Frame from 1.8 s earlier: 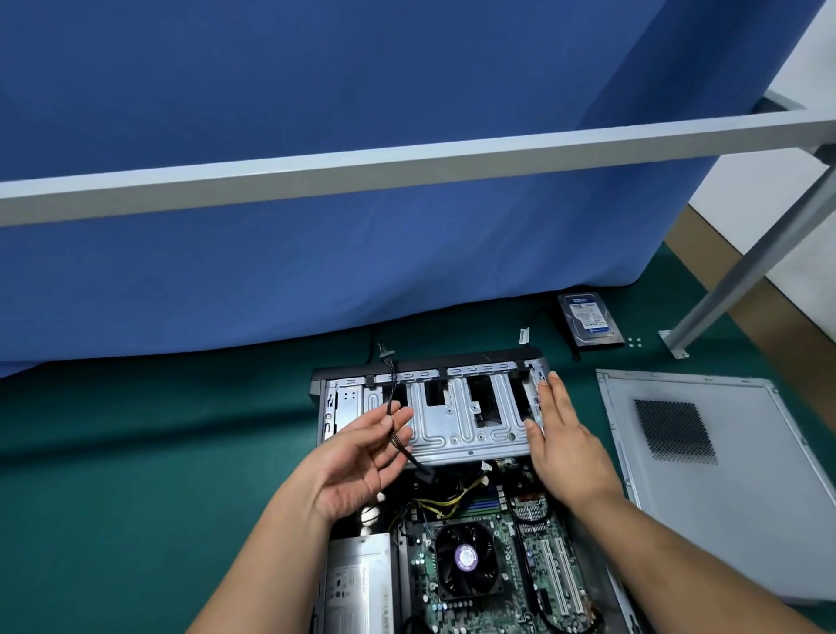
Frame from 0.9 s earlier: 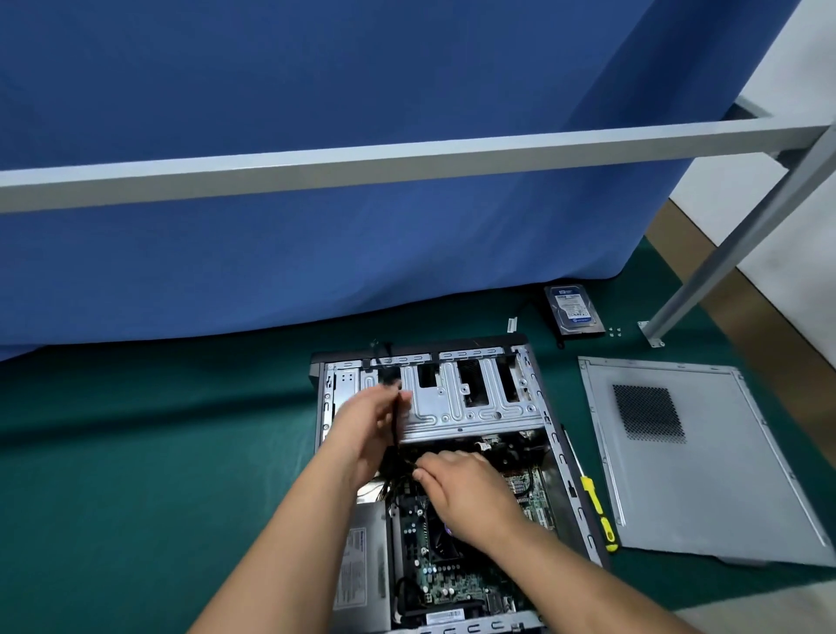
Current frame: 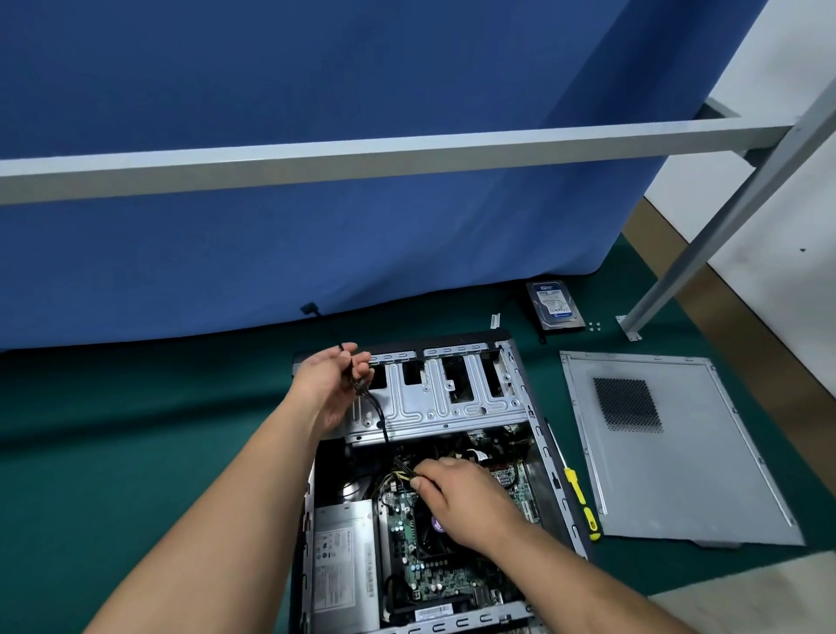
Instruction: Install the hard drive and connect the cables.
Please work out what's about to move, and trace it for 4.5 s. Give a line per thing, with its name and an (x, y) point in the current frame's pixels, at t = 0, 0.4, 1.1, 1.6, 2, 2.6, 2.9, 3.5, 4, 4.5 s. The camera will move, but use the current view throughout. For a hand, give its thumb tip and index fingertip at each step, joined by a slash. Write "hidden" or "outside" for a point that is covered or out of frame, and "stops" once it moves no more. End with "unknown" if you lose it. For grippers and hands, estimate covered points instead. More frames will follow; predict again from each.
black power cable: (359, 382) (243, 406) (272, 427) (292, 447) (284, 433) stops
open desktop computer case: (425, 481) (425, 481) (425, 481) (425, 481) (428, 484) (423, 465) (422, 466) (412, 459) stops
black SATA data cable with white tag: (517, 298) (517, 298) (517, 298) (517, 298) (517, 298) (517, 298) (517, 298) (514, 300) (515, 336) (473, 366)
left hand: (343, 360)/(354, 351) (222, 409)/(222, 393) (358, 467)/(354, 454) (315, 445)/(313, 445) (376, 440)/(397, 401) (366, 419)/(408, 381) (429, 384)/(424, 362) (437, 350)/(433, 323) (440, 353)/(435, 326) (469, 353)/(490, 367)
right hand: (415, 474)/(414, 472) (371, 481)/(358, 443) (507, 446)/(514, 395) (511, 440)/(515, 392) (532, 450)/(538, 389) (532, 439)/(528, 389) (505, 427)/(522, 391) (509, 342)/(496, 322) (538, 376)/(534, 370) (527, 431)/(521, 424)

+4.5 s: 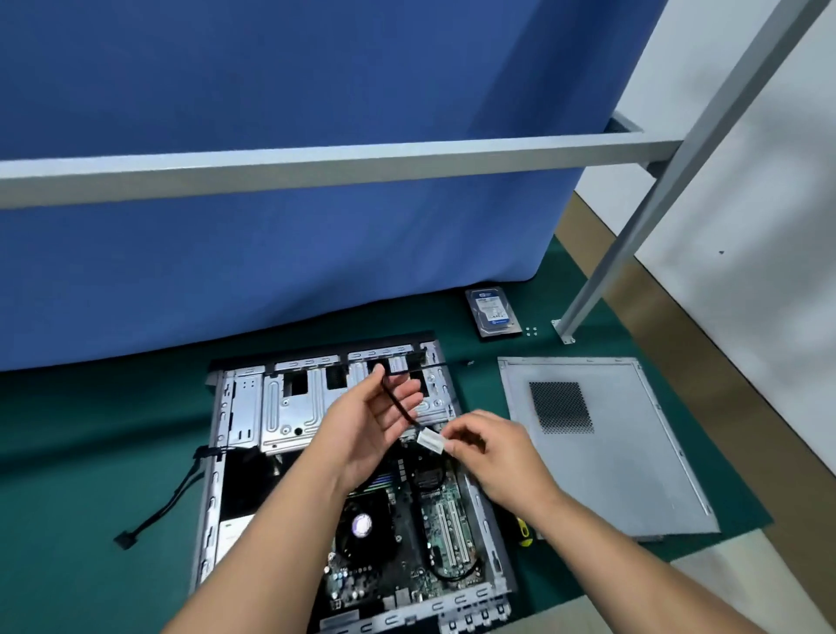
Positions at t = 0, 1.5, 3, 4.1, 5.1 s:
black SATA data cable with white tag: (389, 383) (379, 431) (405, 398) (405, 371) (406, 368)
left hand: (386, 370)/(410, 382) (379, 403)/(382, 405) (408, 467)/(392, 469) (417, 463)/(412, 453) (416, 464)/(410, 452)
right hand: (446, 446)/(440, 439) (394, 494)/(390, 482) (413, 384)/(414, 347) stops

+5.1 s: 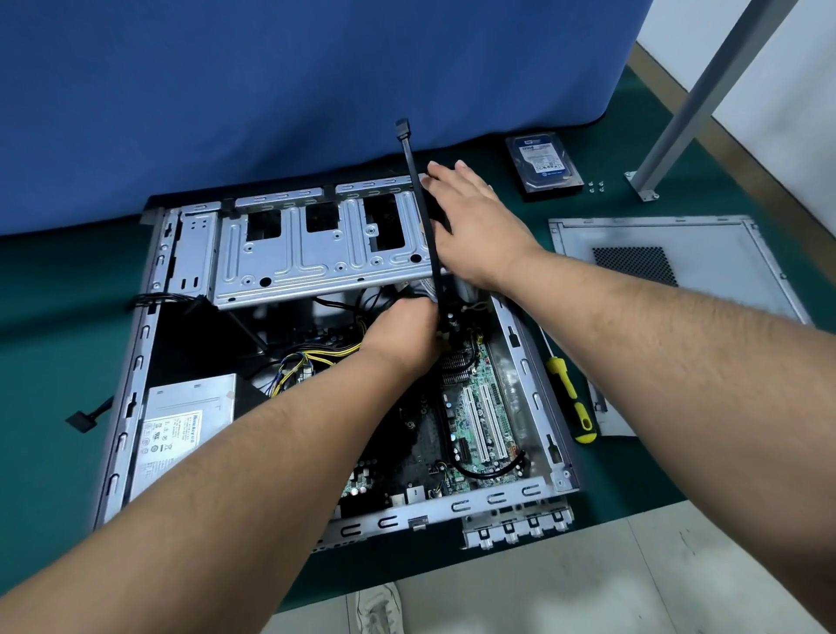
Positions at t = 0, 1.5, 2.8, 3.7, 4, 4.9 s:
black SATA data cable with white tag: (426, 229) (466, 274) (449, 321) (449, 321) (449, 321) (455, 244)
3.5-inch hard drive: (543, 163) (543, 163) (520, 177) (493, 114) (465, 144) (575, 142)
left hand: (438, 341)/(430, 328) (333, 286)/(339, 240) (363, 175)/(358, 176) (408, 112)/(438, 130) (400, 135)/(409, 148) (442, 151)/(469, 199)
right hand: (432, 219)/(427, 175) (471, 251)/(417, 236) (492, 199)/(533, 184) (563, 108)/(483, 148) (540, 131)/(515, 143) (541, 177)/(594, 172)

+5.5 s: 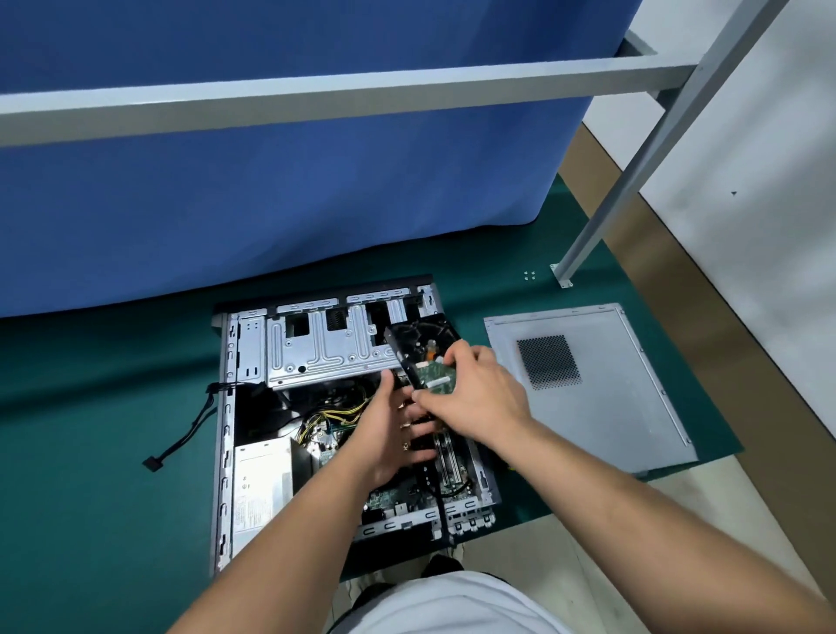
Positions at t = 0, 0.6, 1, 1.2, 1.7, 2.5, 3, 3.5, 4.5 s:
black SATA data cable with white tag: (435, 486) (436, 435) stops
3.5-inch hard drive: (428, 356) (415, 407) (414, 418) (414, 417) (408, 393) (391, 337) (394, 326) (396, 324) hidden
left hand: (390, 368)/(429, 389) (391, 385)/(421, 395) (389, 390)/(421, 407) (390, 390)/(420, 407) (370, 379)/(400, 381) (381, 378)/(385, 376) (394, 380)/(398, 340) (389, 380)/(396, 344) (436, 285)/(431, 288)
right hand: (412, 396)/(444, 366) (399, 455)/(432, 406) (425, 465)/(417, 417) (429, 461)/(420, 419) (428, 432)/(419, 392) (412, 373)/(417, 342) (427, 374)/(417, 342) (426, 371)/(415, 341) (523, 293)/(529, 287)

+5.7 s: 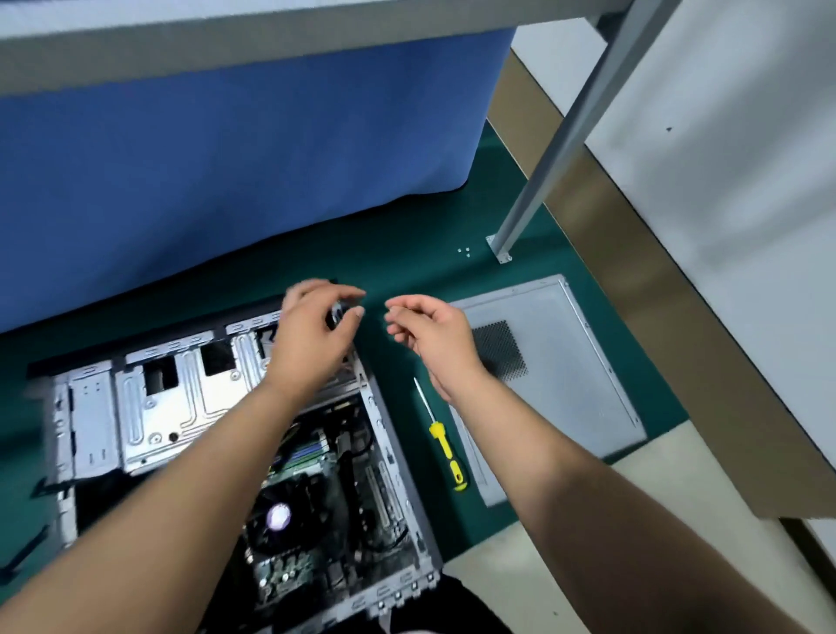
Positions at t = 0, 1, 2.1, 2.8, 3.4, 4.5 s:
yellow and green screwdriver: (439, 433) (439, 433) (359, 411) (342, 396) (325, 392) (304, 325)
small silver screw: (388, 310) (346, 399) (256, 410) (237, 411) (226, 421) (247, 380)
left hand: (363, 315)/(370, 303) (338, 403)/(344, 402) (254, 414)/(257, 400) (238, 421)/(235, 411) (231, 425)/(246, 411) (273, 429)/(226, 372)
right hand: (390, 319)/(387, 312) (437, 402)/(433, 399) (399, 419)/(387, 394) (388, 390)/(388, 377) (371, 390)/(369, 360) (330, 296)/(321, 264)

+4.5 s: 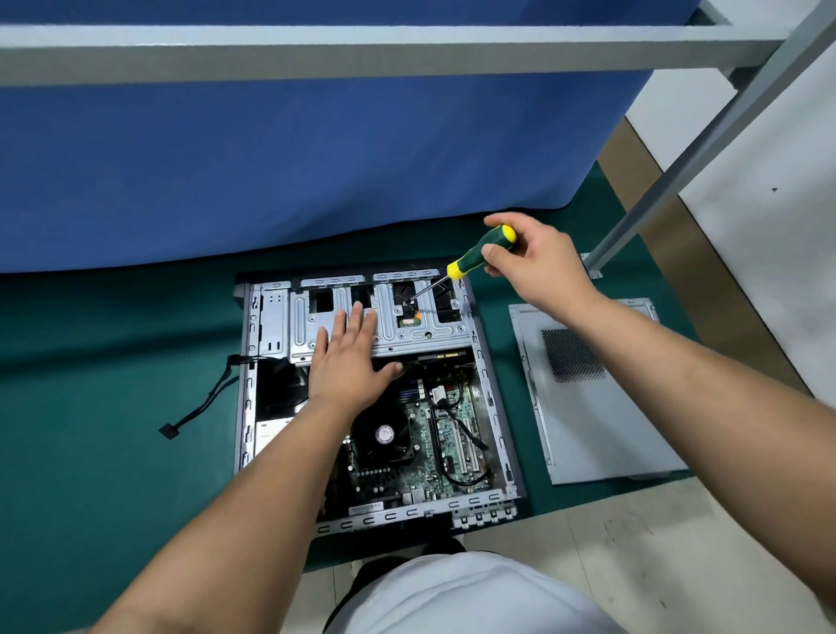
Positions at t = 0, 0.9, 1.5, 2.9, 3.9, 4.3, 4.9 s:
yellow and green screwdriver: (458, 268) (428, 268) (401, 265) (407, 271) (407, 270) (431, 255) (579, 318)
left hand: (398, 358)/(370, 308) (396, 358)/(369, 306) (405, 298)/(398, 292) (410, 297)/(411, 296) (406, 295)/(392, 296) (415, 285)/(411, 292) (477, 268)/(473, 257)
right hand: (488, 247)/(484, 223) (443, 242)/(435, 215) (361, 222)/(428, 230) (390, 236)/(419, 236) (405, 251)/(398, 237) (453, 241)/(449, 226) (565, 334)/(568, 340)

